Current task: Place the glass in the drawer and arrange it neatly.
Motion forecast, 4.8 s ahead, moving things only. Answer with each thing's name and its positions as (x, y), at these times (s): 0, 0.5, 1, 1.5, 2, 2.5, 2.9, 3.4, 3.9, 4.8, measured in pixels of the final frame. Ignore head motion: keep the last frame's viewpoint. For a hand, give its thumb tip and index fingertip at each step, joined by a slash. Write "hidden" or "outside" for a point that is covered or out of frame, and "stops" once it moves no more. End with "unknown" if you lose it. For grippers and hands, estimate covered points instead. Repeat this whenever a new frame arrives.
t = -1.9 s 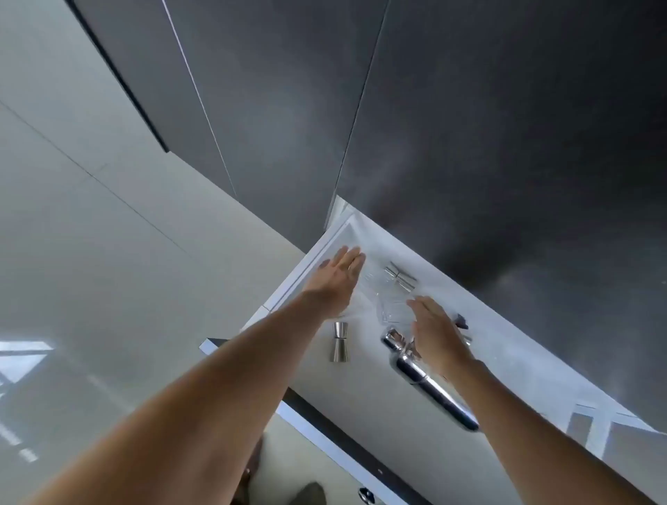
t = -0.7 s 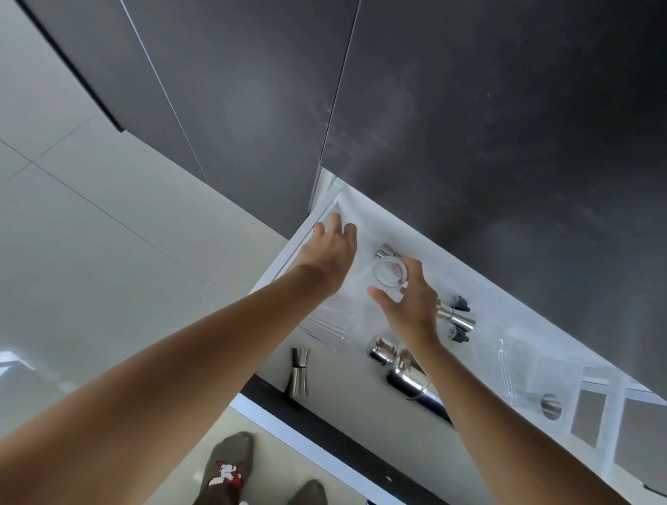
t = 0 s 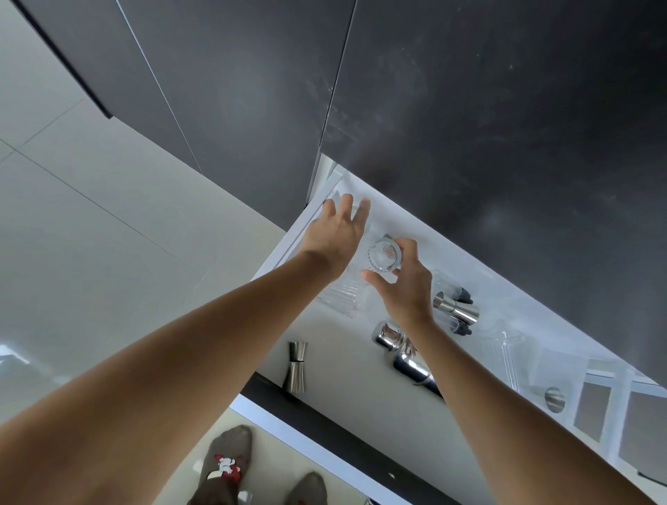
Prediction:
ribbed clear glass: (340, 296) (340, 296) (340, 296) (354, 306) (343, 286) (341, 278) (344, 264) stops
ribbed clear glass with sticker: (509, 356) (509, 356) (509, 356) (509, 356) (515, 347) (376, 317) (362, 309) (357, 308) (359, 286) (379, 281)
steel jigger: (435, 300) (435, 300) (435, 300) (435, 300) (435, 300) (435, 300) (435, 300) (435, 300) (435, 300) (438, 279)
left hand: (345, 245)/(364, 191) (329, 292)/(327, 255) (310, 312)/(324, 272) (326, 315)/(322, 278) (330, 294)/(329, 260) (344, 286)/(348, 237) (345, 275)/(353, 236) (352, 264)/(359, 226) (358, 254)/(363, 217) (349, 273)/(342, 266)
right hand: (362, 270)/(389, 246) (417, 292)/(406, 255) (411, 305)/(414, 299) (497, 359)/(529, 346) (493, 359)/(539, 338) (373, 343)/(392, 306) (357, 324)/(384, 281) (376, 284)/(396, 252) (384, 257)/(405, 232) (437, 278)/(431, 272)

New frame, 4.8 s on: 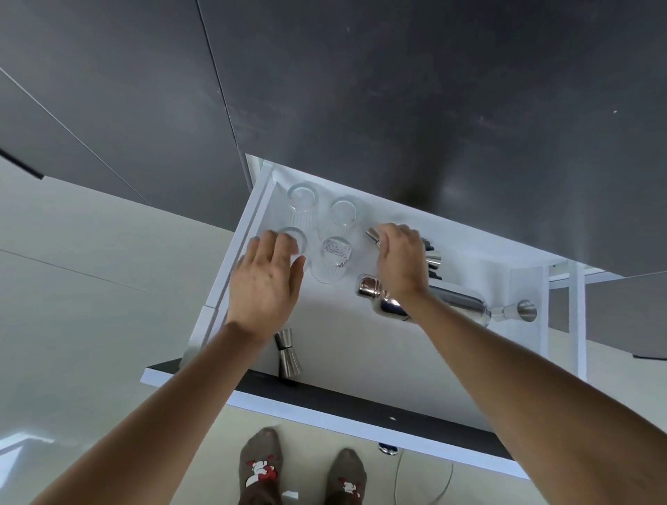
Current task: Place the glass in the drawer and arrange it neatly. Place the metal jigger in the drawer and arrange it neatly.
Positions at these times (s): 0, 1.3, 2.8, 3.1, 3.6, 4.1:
steel jigger: (287, 353) (284, 284) stops
steel jigger: (374, 235) (319, 292) stops
steel jigger: (432, 259) (432, 259) (436, 270) (453, 286) (423, 299) (321, 320)
left hand: (298, 255)/(291, 251) (293, 289)/(286, 271) (426, 332)/(418, 285) (436, 331)/(417, 281) (435, 292)/(428, 276) (333, 337)/(330, 311)
right hand: (388, 236)/(382, 232) (310, 300)/(319, 295) (446, 278)/(446, 277) (459, 302)/(457, 291) (486, 311)/(496, 287) (530, 307)/(530, 293)

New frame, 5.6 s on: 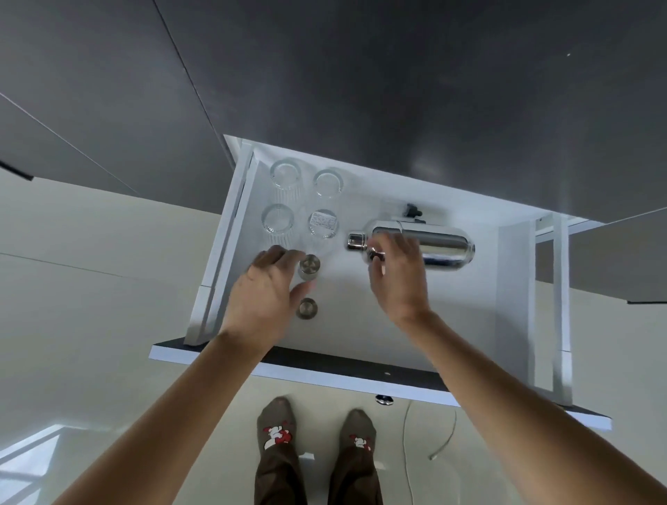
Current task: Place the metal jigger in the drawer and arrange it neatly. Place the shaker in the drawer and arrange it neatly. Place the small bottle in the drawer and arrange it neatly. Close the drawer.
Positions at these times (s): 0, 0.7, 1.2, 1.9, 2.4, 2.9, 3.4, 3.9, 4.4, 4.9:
steel cocktail shaker: (415, 246) (428, 299) (504, 310) (514, 306) stops
small clear bottle with black cap: (404, 209) (404, 209) (404, 209) (404, 209) (398, 229) (392, 234) (379, 227) (392, 227) stops
small clear bottle with black cap: (411, 220) (411, 220) (411, 220) (411, 220) (413, 245) (434, 255) (409, 236) (418, 233) stops
white drawer with dark front: (384, 273) (384, 273) (384, 273) (384, 273) (384, 273) (384, 273) (384, 273) (384, 273) (384, 273) (401, 239)
left hand: (312, 282)/(303, 254) (414, 293)/(405, 254) (498, 305)/(488, 284) (438, 261)/(426, 233) (374, 231)/(380, 225) (383, 241)/(387, 229) (378, 240)/(378, 223) (372, 298)/(350, 263) (369, 377)/(304, 309) (379, 311)/(309, 251)
right hand: (380, 260)/(371, 243) (422, 316)/(437, 280) (499, 320)/(516, 291) (483, 291)/(485, 261) (424, 254)/(422, 238) (430, 262)/(434, 249) (396, 242)/(399, 233) (445, 328)/(466, 308) (441, 389)/(484, 347) (444, 325)/(497, 296)

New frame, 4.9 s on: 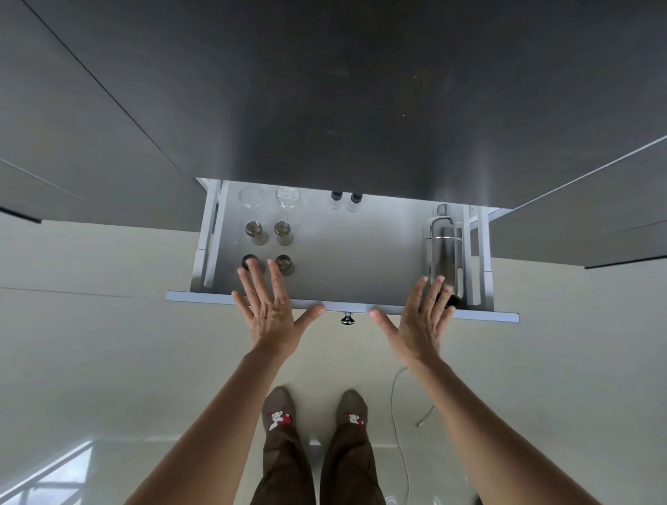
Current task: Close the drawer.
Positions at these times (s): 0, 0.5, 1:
white drawer with dark front: (347, 242) (349, 217) (350, 201)
left hand: (325, 302)/(269, 261) (327, 240)/(249, 238) (313, 216)/(252, 200)
right hand: (373, 307)/(424, 280) (373, 246)/(445, 252) (385, 217)/(446, 218)

